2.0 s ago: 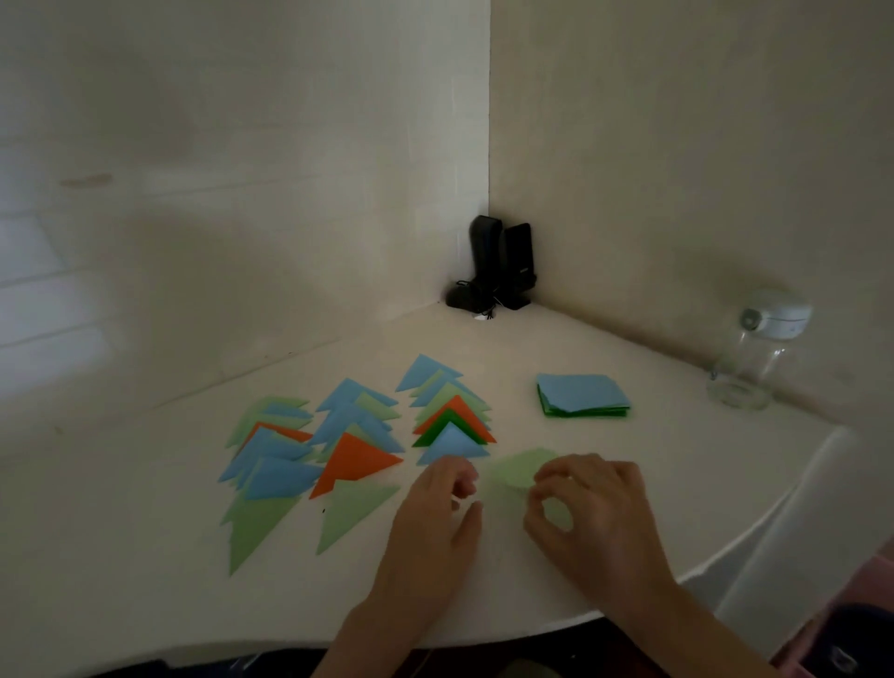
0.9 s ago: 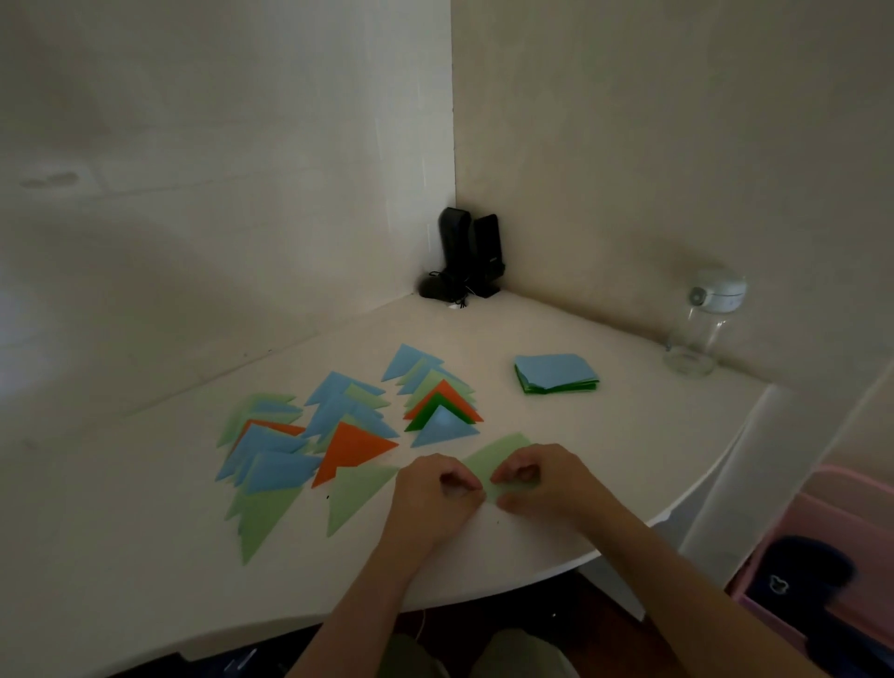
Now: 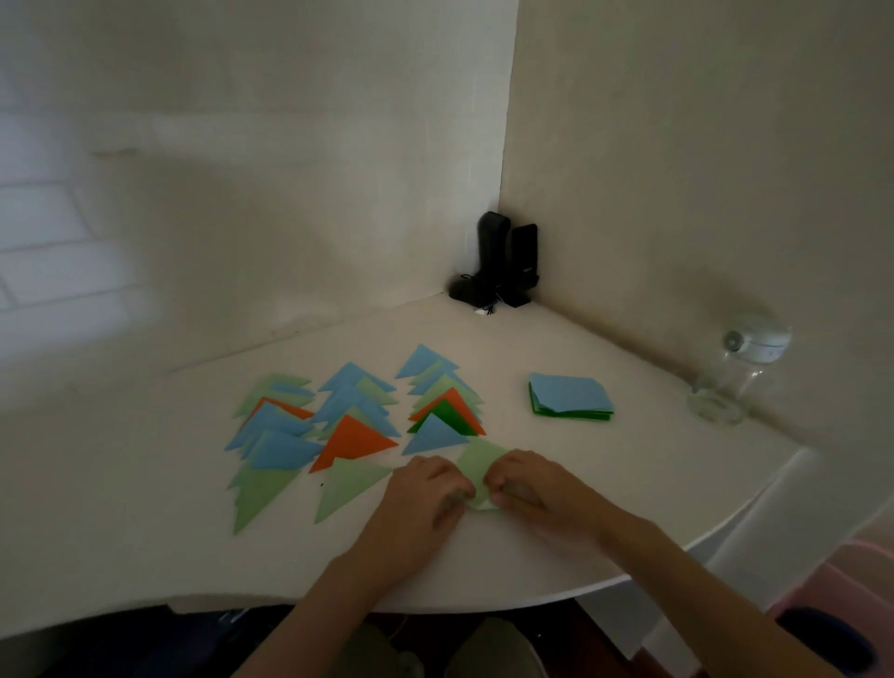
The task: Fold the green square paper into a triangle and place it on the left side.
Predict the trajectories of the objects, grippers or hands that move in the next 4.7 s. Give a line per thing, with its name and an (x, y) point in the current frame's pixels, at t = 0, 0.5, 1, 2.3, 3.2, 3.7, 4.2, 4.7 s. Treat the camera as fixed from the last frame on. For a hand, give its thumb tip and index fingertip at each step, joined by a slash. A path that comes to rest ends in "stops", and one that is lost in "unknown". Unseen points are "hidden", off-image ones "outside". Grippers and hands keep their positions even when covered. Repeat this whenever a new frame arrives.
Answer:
light green paper sheet: (479, 468) (487, 468) (491, 472) (506, 504) (482, 485) (486, 483) stops
left hand: (463, 502)/(471, 493) (471, 486)/(473, 492) (485, 488)/(476, 474) (506, 501)/(492, 484) (459, 493)/(449, 498) (477, 476)/(452, 483) (458, 481)/(463, 470) (473, 481)/(473, 464)
right hand: (489, 492)/(488, 489) (488, 509)/(497, 506) (493, 491)/(508, 503) (517, 478)/(515, 472) (504, 484)/(514, 489) (496, 485)/(520, 483) (518, 495)/(528, 492) (517, 490)/(529, 490)

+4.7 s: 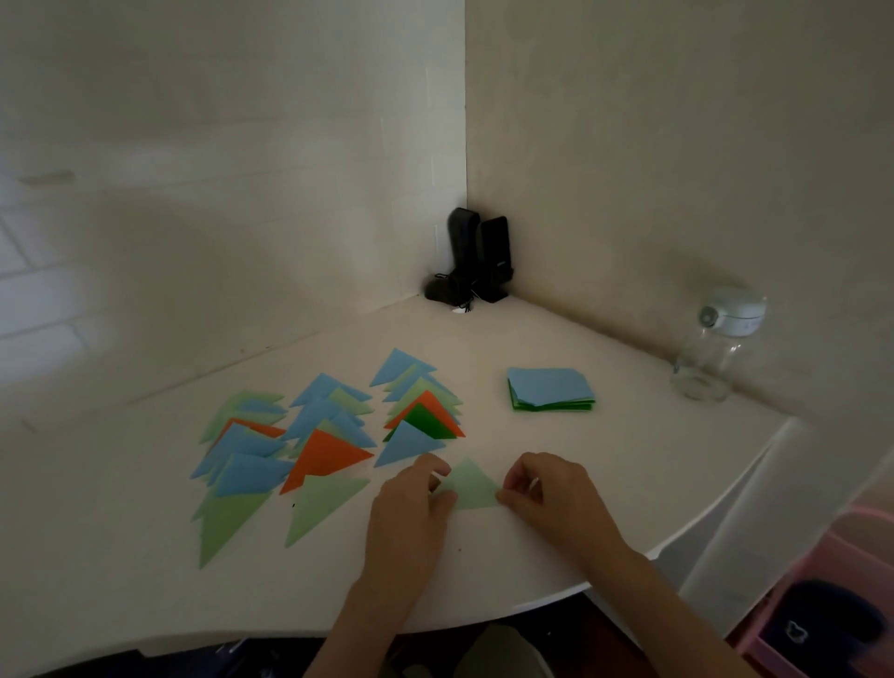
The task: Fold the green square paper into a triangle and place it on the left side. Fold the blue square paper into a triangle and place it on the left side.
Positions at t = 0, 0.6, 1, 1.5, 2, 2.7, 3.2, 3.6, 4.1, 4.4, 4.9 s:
light green paper sheet: (469, 486) (415, 448) (425, 444) (406, 449) stops
blue paper sheet: (550, 386) (538, 381) (541, 380) (547, 382) (504, 471) (505, 465) (500, 473) (491, 478) (484, 487) stops
left hand: (451, 486)/(449, 469) (392, 457)/(387, 449) (420, 466)/(417, 456) (449, 493)/(449, 488) (470, 502)/(477, 475) (490, 498)/(478, 496) (469, 490)/(473, 489) (439, 506)/(466, 475) (472, 509)/(475, 514) (476, 505)/(471, 510) (485, 498)/(466, 477)
right hand: (498, 491)/(510, 490) (525, 401)/(536, 380) (533, 388)/(531, 392) (535, 391)/(546, 393) (493, 499)/(504, 508) (486, 498)/(501, 493) (514, 495)/(505, 484) (496, 487)/(504, 495) (498, 510)/(503, 505) (498, 524)/(506, 515) (489, 505)/(510, 511)

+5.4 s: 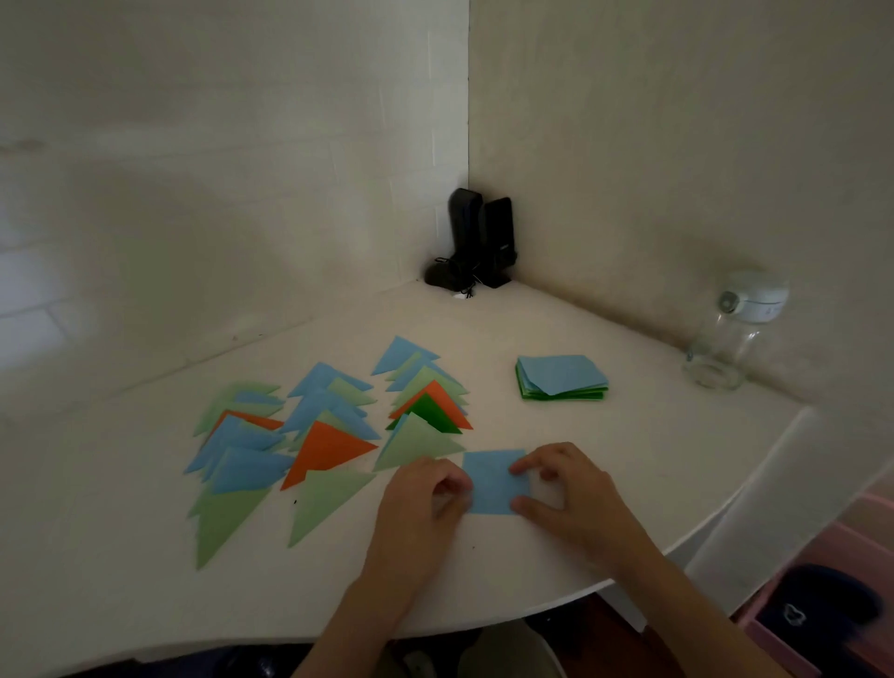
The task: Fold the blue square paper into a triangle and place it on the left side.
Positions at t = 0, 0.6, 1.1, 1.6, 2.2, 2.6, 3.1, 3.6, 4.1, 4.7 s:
blue paper sheet: (496, 481) (497, 492) (480, 502) (461, 499) (464, 500) (464, 502) (468, 501) (427, 454) (432, 454) (412, 455)
blue paper sheet: (563, 373) (563, 373) (563, 373) (563, 373) (563, 373) (563, 373) (563, 373) (551, 372) (550, 371) (536, 453)
left hand: (465, 498)/(468, 488) (482, 515)/(473, 512) (465, 538)/(476, 532) (453, 509)/(434, 513) (445, 502)/(426, 507) (425, 496)/(440, 478) (451, 493)/(455, 474) (408, 457)/(411, 442) (433, 477)/(433, 462) (468, 512)/(470, 492)
right hand: (507, 504)/(512, 472) (524, 483)/(512, 471) (491, 523)/(493, 510) (479, 504)/(502, 511) (490, 505)/(503, 493) (496, 505)/(499, 496) (495, 505)/(511, 499) (542, 396)/(551, 382) (548, 386)/(547, 388) (527, 462)/(537, 468)

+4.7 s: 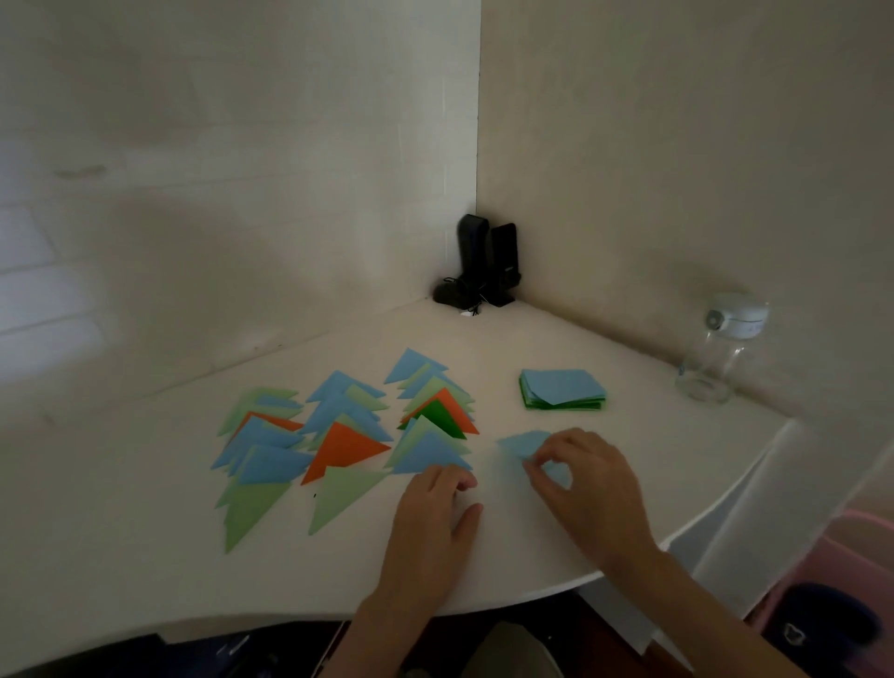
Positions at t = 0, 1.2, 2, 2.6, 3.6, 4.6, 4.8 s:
blue paper sheet: (538, 452) (514, 464) (508, 473) (513, 476) (512, 470) (522, 498) (514, 498)
left hand: (475, 506)/(478, 487) (506, 503)/(495, 498) (472, 516)/(493, 479) (499, 495)/(494, 503) (511, 494)/(490, 481) (502, 509)/(493, 507) (528, 529)/(498, 507)
right hand: (530, 461)/(539, 466) (497, 504)/(515, 493) (507, 496)/(508, 499) (531, 501)/(533, 500) (520, 502)/(528, 490) (541, 497)/(525, 486) (529, 498)/(519, 490)

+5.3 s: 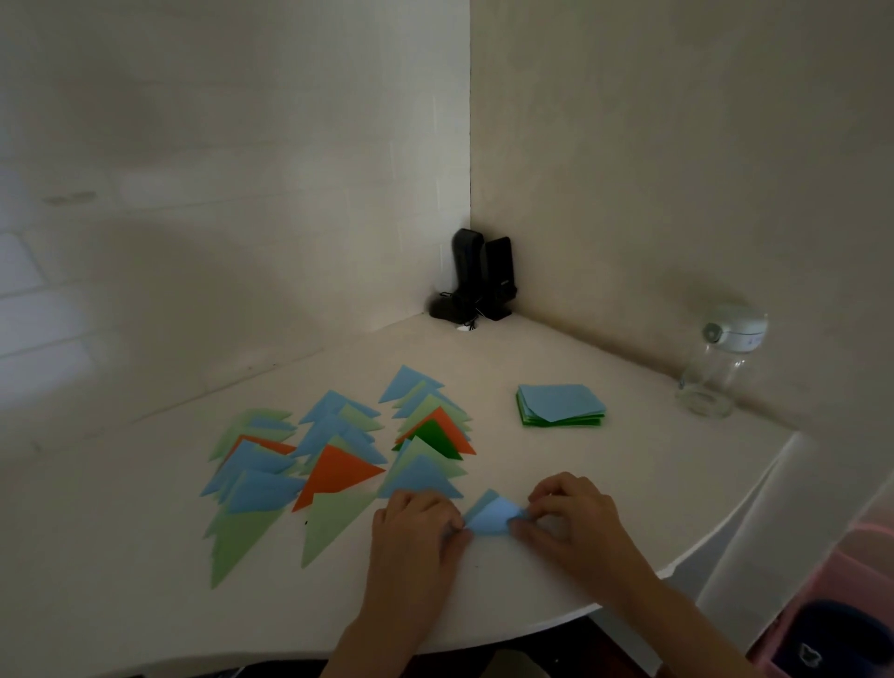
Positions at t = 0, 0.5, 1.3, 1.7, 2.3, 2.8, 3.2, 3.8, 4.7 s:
blue paper sheet: (493, 514) (494, 502) (494, 511) (504, 521) (422, 497) (410, 487) stops
blue paper sheet: (562, 403) (562, 403) (562, 403) (562, 403) (562, 403) (562, 403) (562, 403) (554, 397) (557, 385)
left hand: (466, 536)/(462, 534) (490, 516)/(464, 523) (442, 520)/(445, 515) (496, 510)/(478, 481) (414, 497)/(413, 498) (400, 509)/(386, 488) (463, 504)/(468, 497) (485, 498)/(495, 493) (483, 501)/(492, 494)
right hand: (515, 521)/(522, 523) (490, 517)/(519, 517) (532, 530)/(539, 515) (526, 527)/(531, 517) (456, 494)/(471, 499) (443, 497)/(465, 498) (547, 432)/(551, 422) (532, 415)/(541, 410) (561, 394)/(567, 399)

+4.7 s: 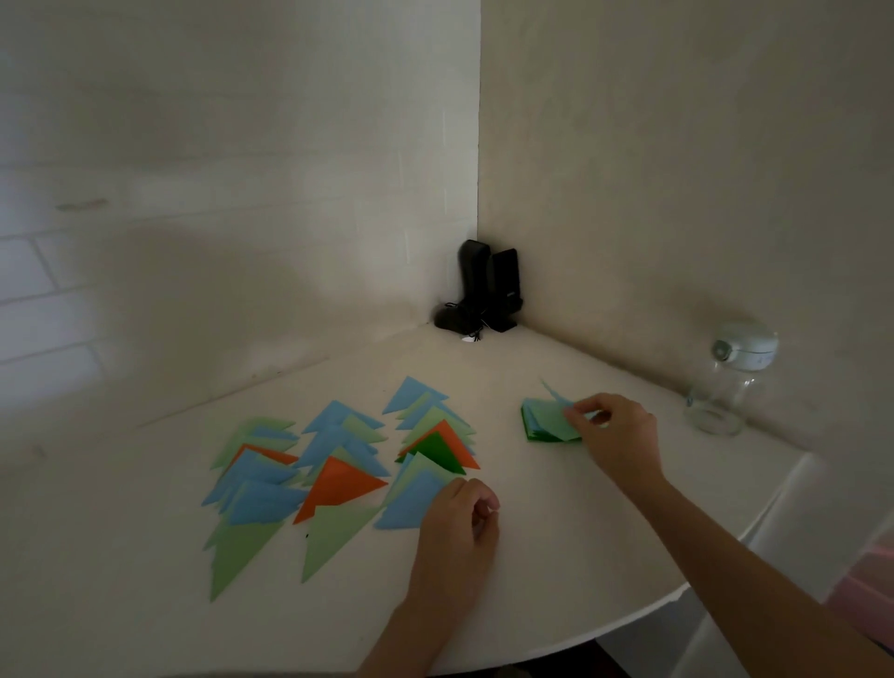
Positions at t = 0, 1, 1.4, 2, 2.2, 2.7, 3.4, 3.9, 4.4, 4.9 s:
blue paper sheet: (563, 400) (535, 496) (534, 495) (529, 502) (528, 505) (529, 505) (525, 507) (542, 504) (532, 532) (508, 524)
left hand: (486, 517)/(496, 511) (527, 531)/(524, 531) (534, 534)/(518, 528) (493, 544)/(518, 512) (505, 526)/(513, 526) (521, 523)/(502, 528) (497, 516)/(484, 506) (525, 529)/(536, 516) (553, 569)/(525, 537) (486, 539)/(475, 543)
right hand: (567, 409)/(573, 414) (531, 536)/(533, 540) (528, 537)/(546, 517) (534, 530)/(534, 531) (543, 524)/(539, 524) (542, 550)/(550, 542) (536, 535)/(547, 515) (540, 528)/(541, 504) (561, 536)/(537, 519) (526, 533)/(541, 538)

